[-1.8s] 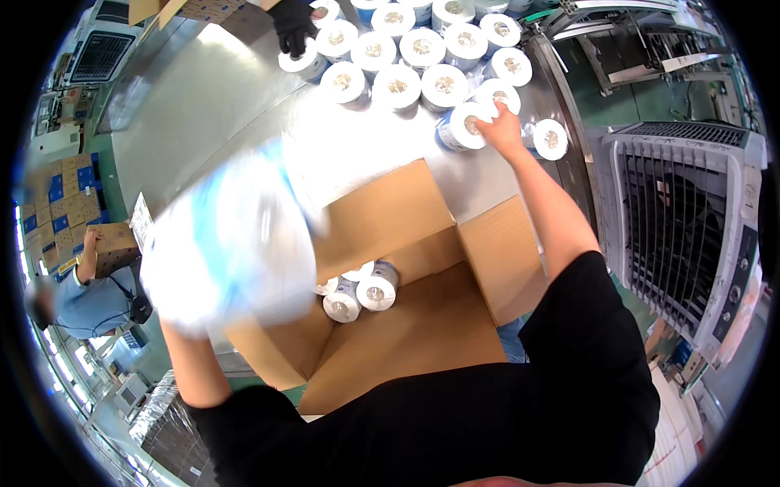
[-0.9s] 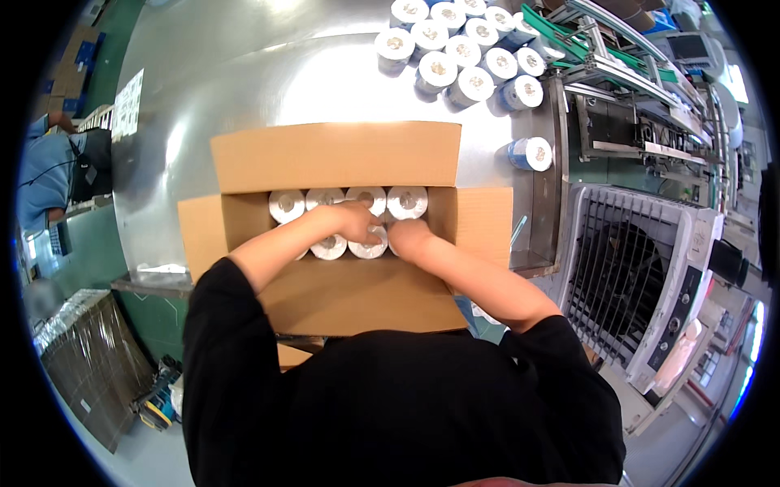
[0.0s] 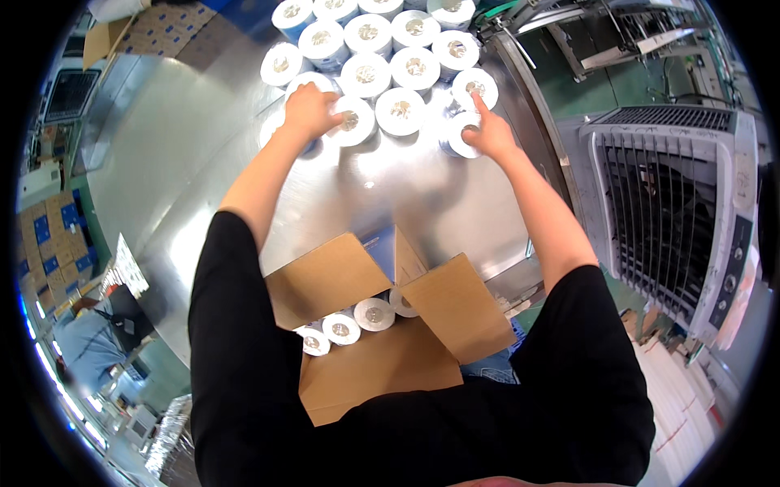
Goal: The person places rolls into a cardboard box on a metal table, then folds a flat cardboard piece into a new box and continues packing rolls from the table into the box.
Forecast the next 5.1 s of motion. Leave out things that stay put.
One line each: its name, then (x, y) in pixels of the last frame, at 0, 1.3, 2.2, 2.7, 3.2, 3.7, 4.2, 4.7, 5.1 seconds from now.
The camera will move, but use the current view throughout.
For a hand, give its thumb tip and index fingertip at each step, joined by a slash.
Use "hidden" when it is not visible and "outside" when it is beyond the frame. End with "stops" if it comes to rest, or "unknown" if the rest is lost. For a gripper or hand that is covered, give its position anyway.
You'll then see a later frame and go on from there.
pair of wrapped paper rolls: (329, 110) (288, 348) (288, 348) (288, 348) (288, 348) (288, 348) (288, 348) (288, 348) hidden
pair of wrapped paper rolls: (470, 112) (316, 350) stops
pair of wrapped paper rolls: hidden hidden (347, 123) (227, 343) (346, 306) (362, 330) stops
pair of wrapped paper rolls: hidden (392, 162) (414, 152) (490, 135) (385, 338) (407, 312) stops
pair of wrapped paper rolls: hidden hidden hidden hidden hidden hidden (393, 74) (357, 105) (285, 406)
pair of wrapped paper rolls: hidden hidden hidden hidden hidden hidden (457, 92) (432, 114) (469, 114)
left hand: (338, 117)/(332, 99) (260, 323)/(261, 314) (346, 144)/(358, 120) (195, 333)/(195, 285) (356, 324)/(354, 305) (340, 293)/(347, 270) (383, 95)/(404, 74) (354, 120)/(362, 96) (246, 365)/(246, 345)
right hand: (466, 133)/(482, 99) (334, 352)/(317, 333) (415, 174)/(424, 134) (511, 167)/(538, 119) (403, 351)/(383, 319) (403, 316)/(393, 291) (477, 101)/(494, 83) (432, 129)/(428, 90) (472, 136)/(493, 93)

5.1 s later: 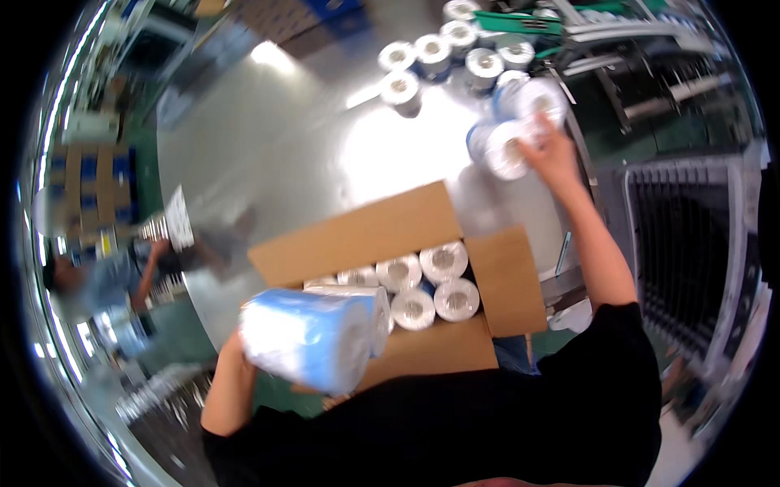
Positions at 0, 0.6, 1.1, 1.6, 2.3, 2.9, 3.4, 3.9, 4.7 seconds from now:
pair of wrapped paper rolls: (314, 335) (308, 318) stops
pair of wrapped paper rolls: (517, 125) (352, 312) (347, 317) stops
pair of wrapped paper rolls: (397, 75) (397, 75) (397, 75) (394, 83) (289, 286) (397, 345) (415, 330) (404, 305) (393, 293)
pair of wrapped paper rolls: hidden (511, 106) (511, 106) (507, 108) (561, 163) (436, 359) (503, 349) (516, 358) (447, 335)
left hand: (292, 288)/(298, 273) (314, 328)/(319, 319) (348, 146)/(350, 123) (397, 92)/(398, 80) (307, 263)/(320, 240) (389, 342)/(380, 326) (397, 329)/(403, 334) (418, 315)/(396, 296) (402, 298)/(407, 280)
right hand: (518, 144)/(537, 114) (361, 326)/(352, 293) (527, 130)/(540, 107) (509, 127)/(506, 98) (579, 178)/(598, 153) (512, 332)/(493, 284) (573, 327)/(586, 267) (576, 333)/(593, 277) (486, 325)/(463, 285)

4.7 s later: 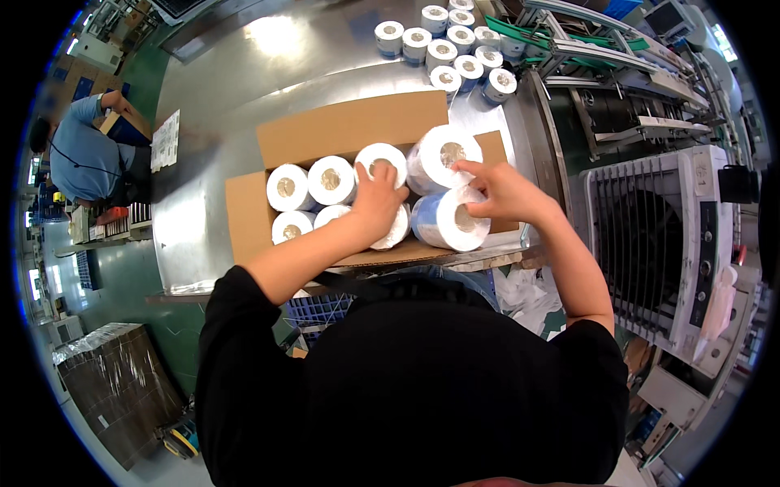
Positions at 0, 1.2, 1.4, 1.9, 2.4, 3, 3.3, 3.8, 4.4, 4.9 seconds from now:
brown and blue cardboard box: (362, 191) (357, 192) (338, 191) (363, 185) (368, 186) (206, 172) (180, 175) stops
brown and blue folding cardboard box: hidden hidden hidden hidden hidden (282, 455) (282, 455) (339, 478) (347, 475) outside
pair of wrapped paper rolls: (448, 189) (372, 198) (372, 198) (372, 198) (372, 198) hidden hidden hidden hidden hidden
left hand: (389, 206)/(396, 192) (431, 225)/(442, 183) (337, 182)/(331, 151) (319, 200)/(315, 196) (390, 132)/(370, 140) (235, 190)/(204, 174) (279, 300)/(255, 296) (371, 382)/(349, 387) (372, 405)/(350, 399) (290, 398)/(280, 391)
right hand: (475, 207)/(457, 169) (487, 183)/(480, 168) (399, 228)/(398, 187) (424, 186)/(416, 180) (437, 200)/(442, 186) (350, 267)/(351, 260) (362, 322)/(353, 303) (449, 294)/(445, 282) (491, 277)/(493, 273) (460, 261)/(456, 253)

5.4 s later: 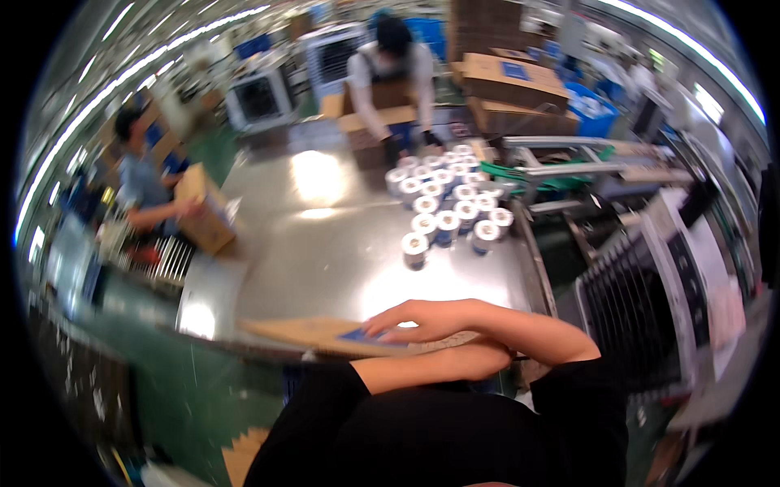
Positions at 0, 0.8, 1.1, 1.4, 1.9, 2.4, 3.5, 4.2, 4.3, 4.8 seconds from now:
brown and blue folding cardboard box: (335, 335) (326, 230) (317, 197) (289, 169) (282, 178) (300, 190) (333, 213) (332, 214) (321, 214) (274, 203)
left hand: (496, 365)/(505, 359) (466, 356)/(476, 355) (463, 350)/(473, 350) (470, 349)/(480, 348) (475, 351)/(484, 350) (464, 351)/(472, 350) (445, 349)/(451, 350) (445, 350)/(452, 351) (447, 352)/(452, 353) (457, 356)/(461, 357)
right hand: (386, 340)/(370, 334) (298, 286)/(303, 292) (273, 287)/(275, 293) (269, 297)/(272, 303) (268, 312)/(278, 312) (276, 315)/(287, 314) (280, 319)/(296, 314) (280, 321)/(295, 317) (283, 322)/(297, 318) (290, 325)/(302, 320)

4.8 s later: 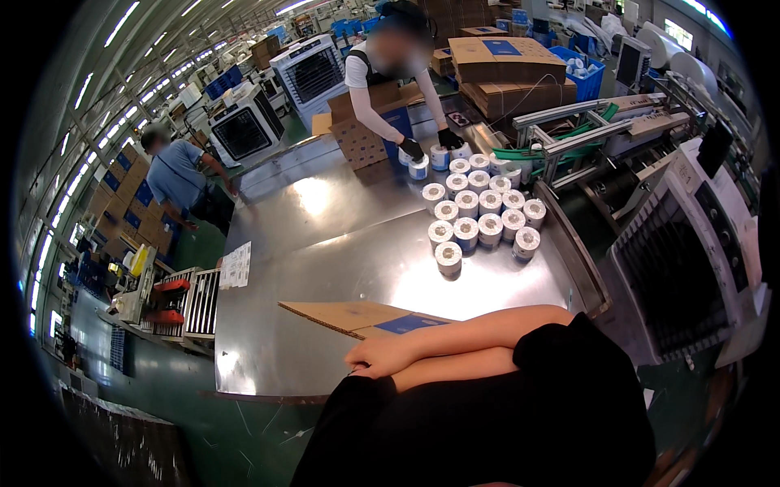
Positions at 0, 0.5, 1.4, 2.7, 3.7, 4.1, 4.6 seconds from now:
brown and blue folding cardboard box: (372, 320) (360, 322) (402, 304) (412, 303) (440, 306) (404, 313) (408, 289)
left hand: (535, 364)/(538, 363) (538, 362)/(539, 362) (351, 272)/(341, 256) (385, 360)/(382, 355) (366, 284)/(362, 276) (338, 318)/(331, 296) (303, 322)/(320, 313)
right hand: (355, 377)/(366, 367) (352, 374)/(367, 361) (482, 298)/(478, 286) (460, 308)/(457, 311) (473, 286)/(480, 252) (456, 280)/(454, 280) (457, 258)/(440, 243)

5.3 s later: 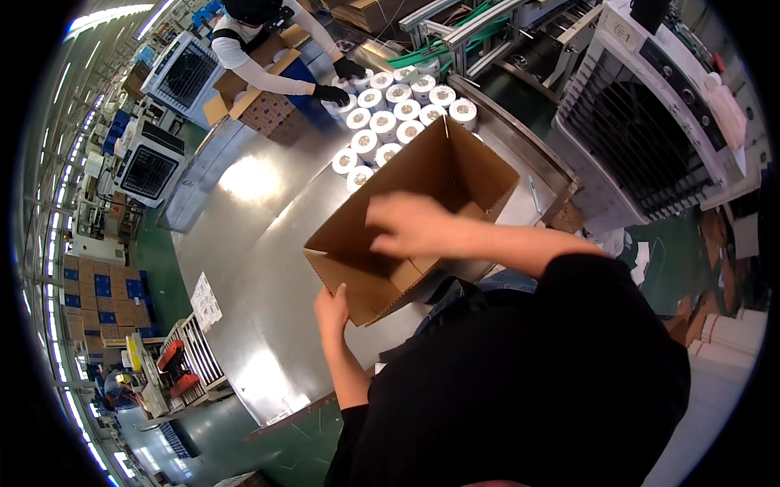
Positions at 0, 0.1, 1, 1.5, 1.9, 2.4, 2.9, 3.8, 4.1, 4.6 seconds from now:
brown and blue folding cardboard box: (408, 225) (417, 231) (424, 247) (419, 262) (426, 260) (450, 279) (441, 269) stops
pair of wrapped paper rolls: hidden hidden hidden (373, 186) (373, 186) (373, 186) (377, 188) (389, 279) (388, 287) (357, 253)
pair of wrapped paper rolls: hidden hidden hidden (455, 143) (455, 143) (455, 143) (460, 148) (435, 131) (431, 264) (379, 238)
left hand: (340, 282)/(338, 281) (332, 289)/(336, 287) (359, 290)/(357, 273) (324, 247)/(334, 248) (340, 226)/(325, 226) (413, 238)/(408, 233) (386, 199)/(380, 192) (403, 292)/(398, 288) (409, 300)/(403, 302) (342, 192)/(343, 179)
right hand: (395, 242)/(385, 214) (476, 173)/(480, 147) (502, 199)/(498, 188) (478, 181)/(479, 164) (449, 156)/(460, 158) (456, 210)/(461, 206) (484, 152)/(457, 144) (481, 141)/(459, 108) (450, 270)/(428, 258) (387, 197)/(381, 193)

